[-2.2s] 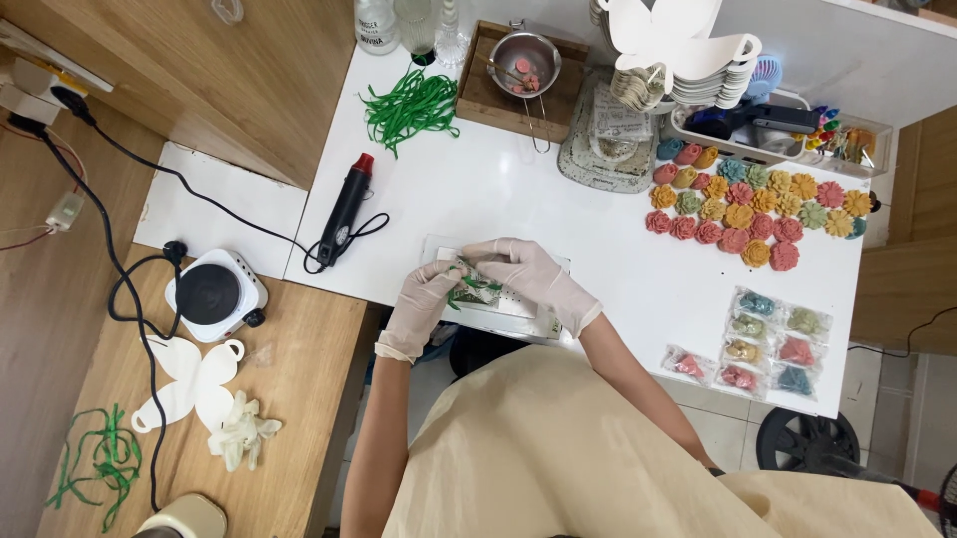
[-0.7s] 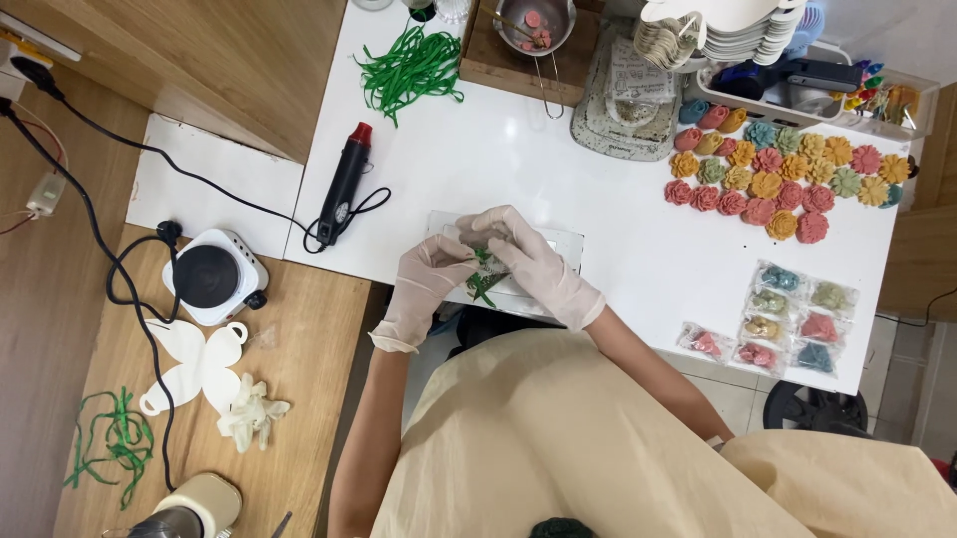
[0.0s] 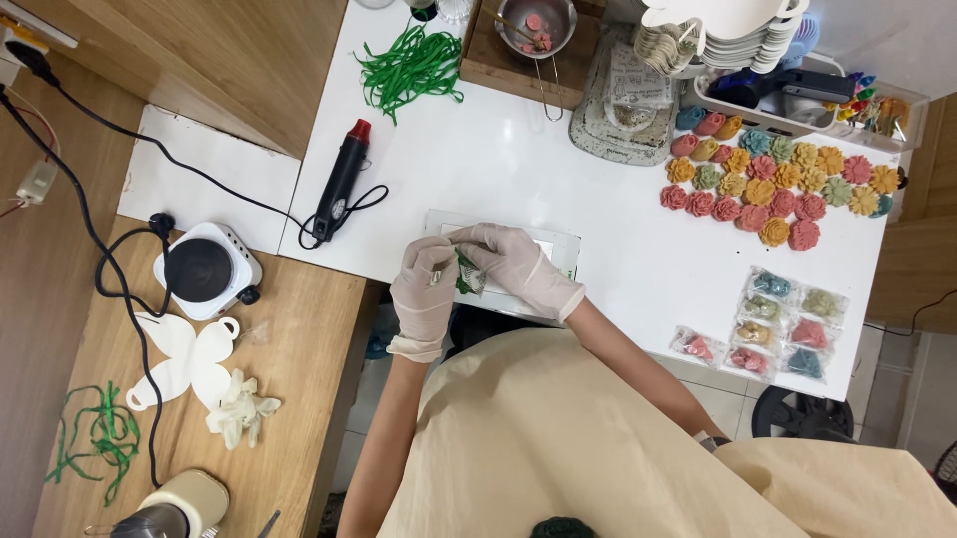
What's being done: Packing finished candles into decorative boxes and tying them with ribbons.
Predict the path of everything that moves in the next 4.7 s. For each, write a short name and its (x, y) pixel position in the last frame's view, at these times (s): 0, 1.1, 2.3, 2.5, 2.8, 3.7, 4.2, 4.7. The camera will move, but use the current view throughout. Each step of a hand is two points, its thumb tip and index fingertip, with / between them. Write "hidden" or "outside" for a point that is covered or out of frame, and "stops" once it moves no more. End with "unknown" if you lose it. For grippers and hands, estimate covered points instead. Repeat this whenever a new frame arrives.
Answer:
green and white leaf-print gift box: (473, 272) (464, 263) (481, 263) (482, 263) (473, 273) (348, 349) outside outside
green ribbon: (465, 269) (467, 260) (480, 257) (481, 262) (467, 278) (304, 350) outside outside
left hand: (452, 259)/(448, 256) (449, 248)/(451, 241) (447, 252)/(446, 248) (458, 273)/(442, 240) (464, 305)/(448, 241) (371, 384)/(299, 363) outside outside
right hand: (465, 249)/(450, 240) (485, 269)/(488, 269) (519, 264)/(521, 267) (522, 267)/(521, 261) (505, 310)/(500, 237) (386, 340)/(356, 305) (225, 522)/(178, 493) outside

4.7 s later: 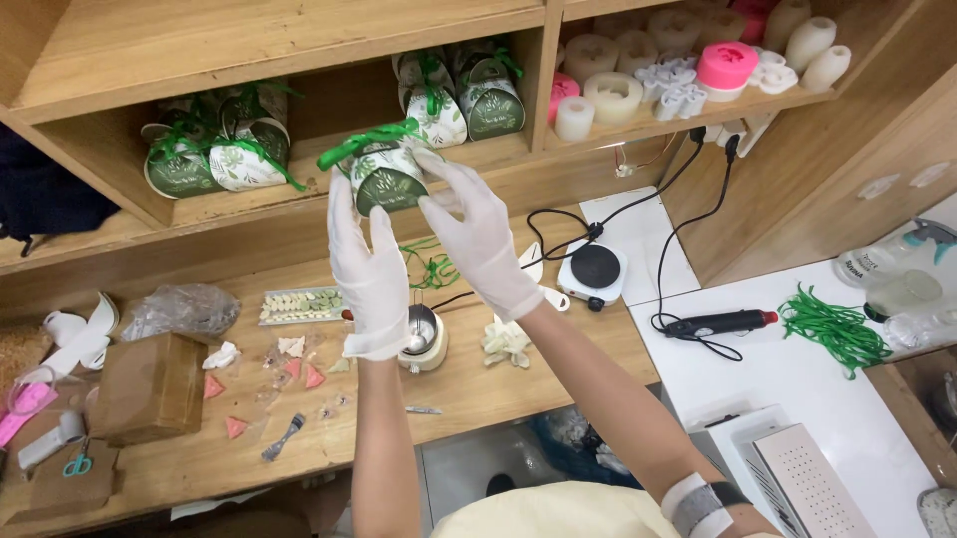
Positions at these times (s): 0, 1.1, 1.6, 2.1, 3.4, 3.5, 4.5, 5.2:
green and white leaf-print gift box: (384, 175) (364, 130) (367, 126) hidden hidden hidden hidden hidden
green ribbon: (369, 140) (348, 99) (352, 95) hidden hidden hidden hidden hidden
petal-flap leaf-print gift box: outside outside outside outside outside outside outside (901, 464)
left hand: (381, 215)/(345, 174) (366, 164)/(334, 138) (404, 228)/(370, 202) (707, 420)/(711, 404) outside outside (846, 526)/(847, 519) (831, 491)/(809, 461)
right hand: (425, 207)/(424, 159) (389, 184)/(389, 153) (436, 243)/(434, 211) (717, 433)/(719, 411) outside outside outside (860, 519)/(881, 499)

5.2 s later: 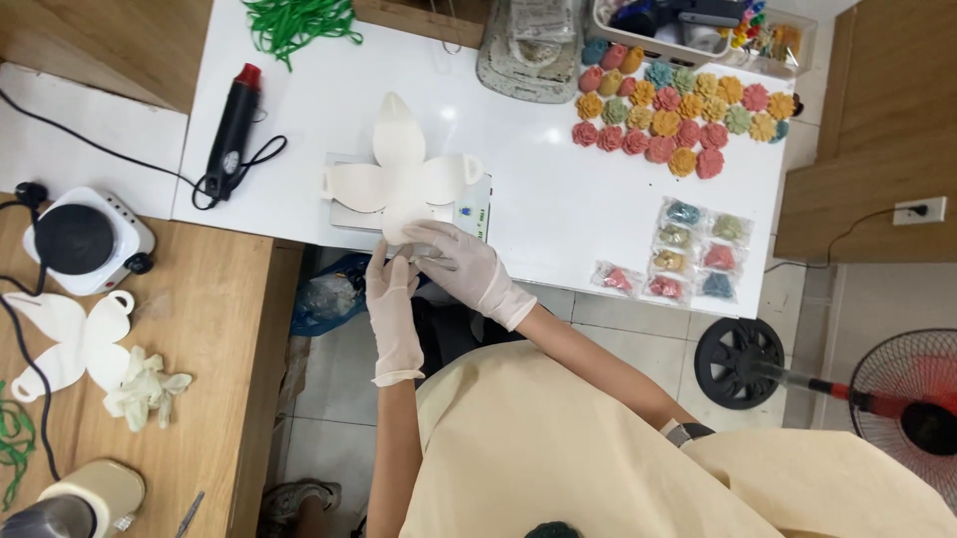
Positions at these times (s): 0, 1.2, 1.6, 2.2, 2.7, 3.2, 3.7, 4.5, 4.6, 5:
petal-flap leaf-print gift box: (401, 179) (412, 190) (412, 190) (422, 196) (429, 185) (421, 194) (418, 190) (420, 198) stops
pink candle in clear wrapper: (616, 278) (572, 191) (411, 195) (431, 194) (431, 194) hidden hidden hidden hidden hidden
left hand: (404, 261)/(388, 241) (348, 267)/(322, 255) (355, 260)/(326, 247) (407, 197)/(331, 195) (417, 190)/(354, 169) (440, 211)/(417, 157) (436, 213)/(419, 166) (421, 221)/(409, 187) (424, 218)/(412, 188) (425, 211)/(413, 195)
right hand: (426, 260)/(416, 232) (572, 206)/(571, 188) (414, 203)/(417, 180) (456, 178)/(485, 139) (446, 198)/(472, 162) (450, 211)/(430, 165) (430, 202)/(429, 183) (438, 202)/(427, 194) (439, 197)/(424, 184) (443, 187)/(430, 175)

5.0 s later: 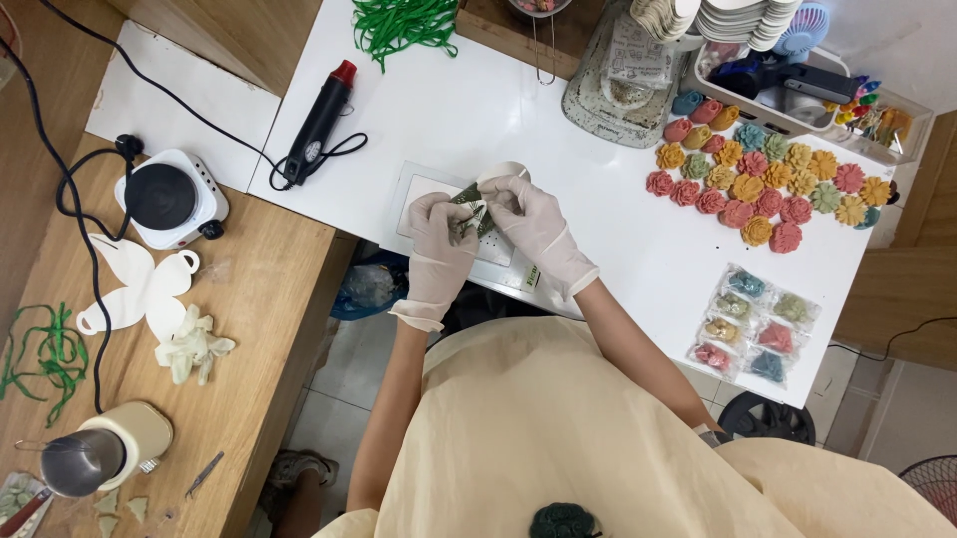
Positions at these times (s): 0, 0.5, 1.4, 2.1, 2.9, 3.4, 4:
petal-flap leaf-print gift box: (471, 212) (470, 212) (446, 219) (458, 218) (451, 220) (441, 248) (441, 248)
left hand: (469, 226)/(461, 210) (466, 231)/(460, 211) (414, 265)/(403, 239) (453, 234)/(449, 211) (456, 242)/(433, 215) (422, 305)/(387, 289) (407, 237)/(403, 216)
right hand: (492, 206)/(482, 192) (489, 205)/(482, 188) (461, 211)/(450, 205) (471, 213)/(465, 198) (489, 174)/(485, 161) (418, 102)/(422, 88) (407, 88)/(392, 78)

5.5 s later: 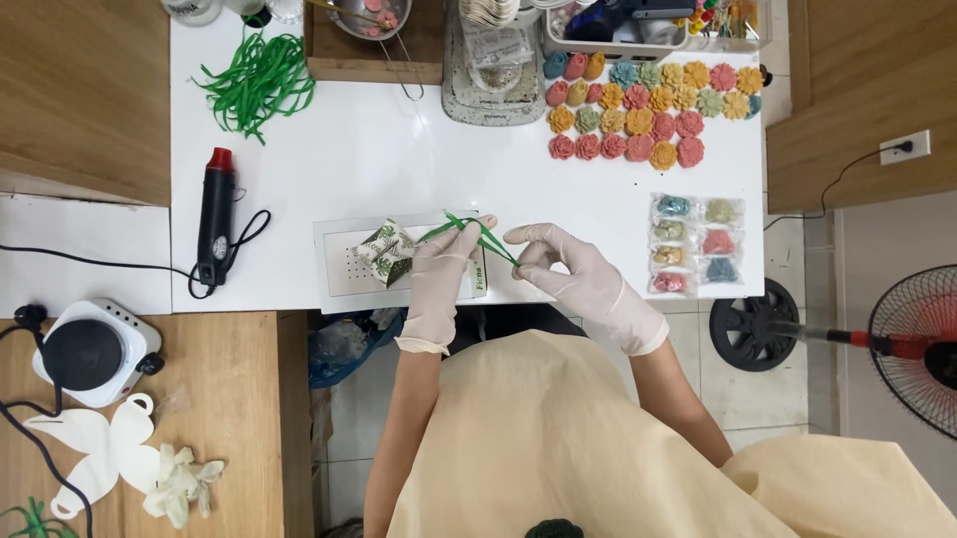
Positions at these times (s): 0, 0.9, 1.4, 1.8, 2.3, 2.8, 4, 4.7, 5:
green ribbon: (476, 230) (450, 229) (420, 230) (416, 229) (392, 244) (398, 246) (399, 232) (400, 248) (386, 230)
left hand: (475, 229)/(487, 222) (461, 256)/(446, 229) (380, 262)/(365, 225) (381, 257)/(365, 229) (395, 253)/(381, 233) (350, 278)/(355, 275) (380, 241)/(391, 227) (413, 246)/(412, 231) (386, 239)/(390, 226)
right hand: (526, 274)/(510, 241) (474, 217)/(464, 211) (428, 238)/(413, 207) (414, 236)/(385, 199) (401, 242)/(371, 206) (440, 235)/(414, 213) (421, 216)/(399, 180) (410, 214)/(401, 207) (412, 208)/(411, 208)

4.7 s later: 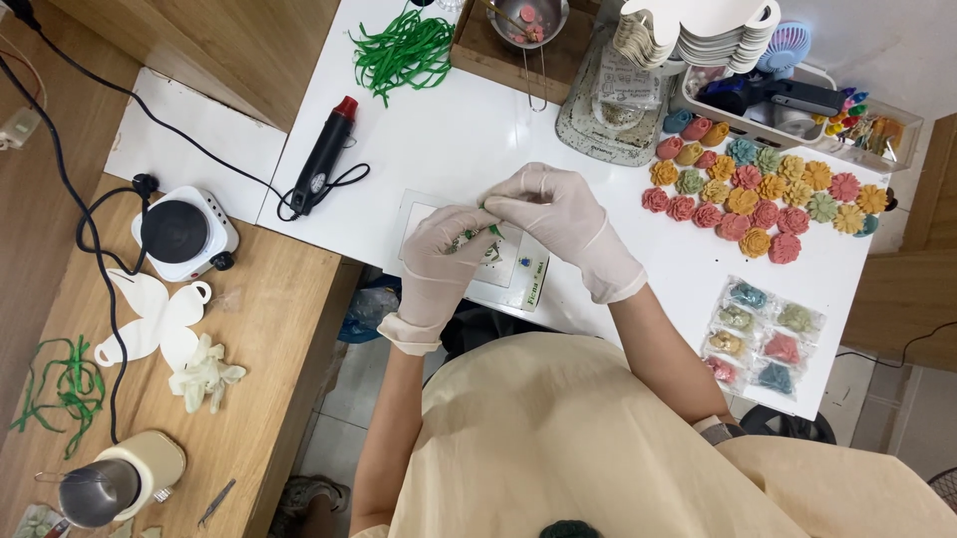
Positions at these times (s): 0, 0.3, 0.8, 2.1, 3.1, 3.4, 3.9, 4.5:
green ribbon: (478, 230) (470, 209) (469, 225) (453, 217) (468, 238) (464, 240) (489, 239) (486, 234)
left hand: (492, 232)/(496, 218) (468, 217)/(475, 207) (460, 245)/(463, 229) (441, 305)/(443, 292) (453, 262)/(436, 238) (452, 255)/(442, 244) (449, 236)/(464, 230) (473, 239)/(453, 233)
right hand: (499, 202)/(492, 192) (500, 196)/(499, 197) (507, 209)/(500, 205) (461, 150)/(468, 155) (497, 236)/(494, 197) (490, 240)/(487, 223) (498, 233)/(490, 222) (491, 219)/(484, 219)

